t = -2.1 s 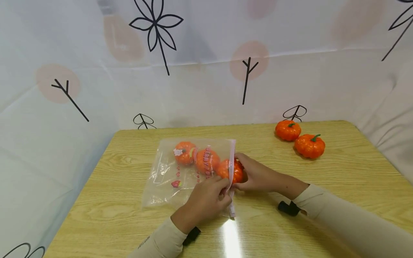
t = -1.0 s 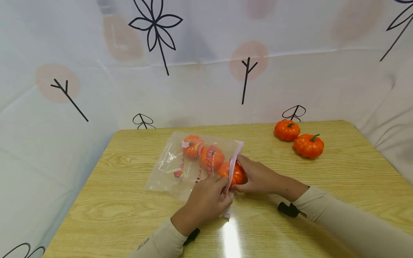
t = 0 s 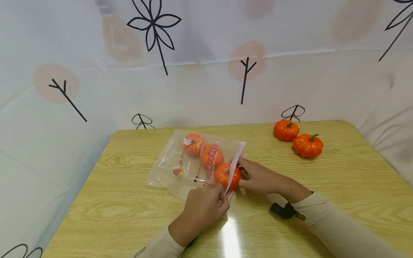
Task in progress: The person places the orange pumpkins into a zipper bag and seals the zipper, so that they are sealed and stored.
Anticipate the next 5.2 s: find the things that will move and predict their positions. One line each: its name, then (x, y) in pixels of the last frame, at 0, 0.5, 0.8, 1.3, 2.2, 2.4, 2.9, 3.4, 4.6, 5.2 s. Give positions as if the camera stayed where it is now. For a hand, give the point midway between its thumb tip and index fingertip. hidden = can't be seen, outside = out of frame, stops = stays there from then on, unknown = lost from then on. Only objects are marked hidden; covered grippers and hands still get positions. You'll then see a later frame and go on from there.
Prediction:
small orange pumpkin: (228, 176) (224, 176) (222, 176) (220, 177) (211, 178) stops
small orange pumpkin: (307, 146) (307, 146) (307, 146) (307, 146) (307, 146) (307, 146) (307, 146) (303, 145) (303, 145) (294, 148)
right hand: (237, 172) (237, 176) (237, 181) (235, 180) (235, 179) (243, 171) (272, 150) (300, 142) (307, 144) (296, 146)

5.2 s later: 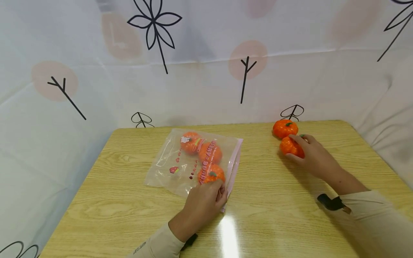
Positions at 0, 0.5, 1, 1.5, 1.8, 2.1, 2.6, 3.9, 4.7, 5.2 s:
small orange pumpkin: (293, 147) (281, 149) (266, 156) (251, 167) (244, 174) (239, 177) (229, 177) (223, 173) (220, 173) (218, 172)
left hand: (229, 194) (229, 195) (230, 195) (230, 194) (231, 194) (231, 194) (231, 194) (231, 195) (224, 201) (227, 200)
right hand: (295, 146) (284, 150) (269, 159) (252, 171) (245, 176) (240, 179) (231, 179) (230, 174) (231, 169) (230, 169)

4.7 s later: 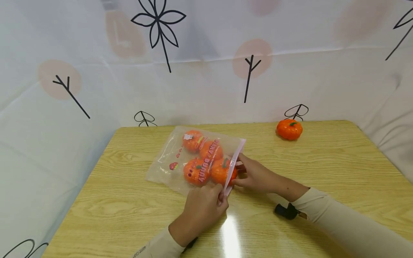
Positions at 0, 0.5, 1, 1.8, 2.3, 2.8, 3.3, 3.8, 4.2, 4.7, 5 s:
small orange pumpkin: (223, 172) (222, 172) (219, 172) (215, 173) (212, 176) stops
right hand: (235, 168) (233, 169) (234, 169) (234, 173) (234, 173) (251, 156) (268, 139) (282, 128) (289, 124) stops

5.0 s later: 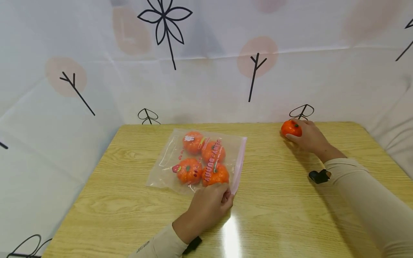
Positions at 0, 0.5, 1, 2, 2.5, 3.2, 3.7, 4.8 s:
small orange pumpkin: (292, 129) (292, 133) (283, 139) (262, 157) (251, 168) (239, 171) (237, 170) (231, 168)
right hand: (296, 127) (296, 132) (285, 138) (267, 158) (254, 168) (243, 173) (239, 171) (243, 167)

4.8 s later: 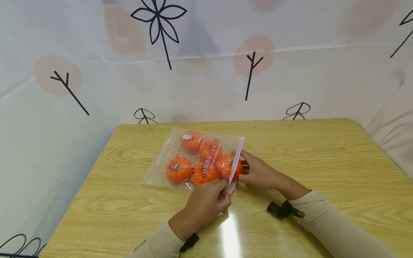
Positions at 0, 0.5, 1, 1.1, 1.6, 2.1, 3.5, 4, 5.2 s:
small orange pumpkin: (228, 166) (227, 168) (226, 166) (226, 167) (222, 166) stops
right hand: (240, 165) (235, 167) (239, 166) (240, 166) (237, 166) (236, 167) (241, 166) (248, 179) (240, 193)

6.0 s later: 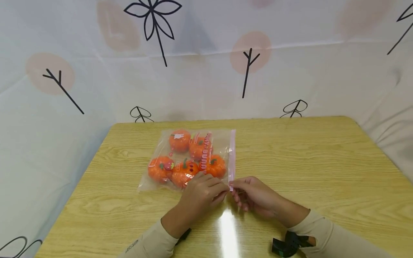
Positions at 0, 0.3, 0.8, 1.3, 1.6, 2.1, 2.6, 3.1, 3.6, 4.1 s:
clear zipper bag with pink seal: (191, 159) (191, 159) (194, 161) (198, 161) (199, 161) (202, 161) (201, 160) (201, 160) (204, 160) (206, 161)
left hand: (233, 190) (233, 190) (235, 193) (238, 195) (238, 196) (239, 197) (243, 194) (243, 195) (243, 199) (244, 201)
right hand: (237, 191) (237, 189) (241, 183) (244, 175) (244, 173) (247, 170) (246, 170) (245, 168) (247, 163) (248, 155)

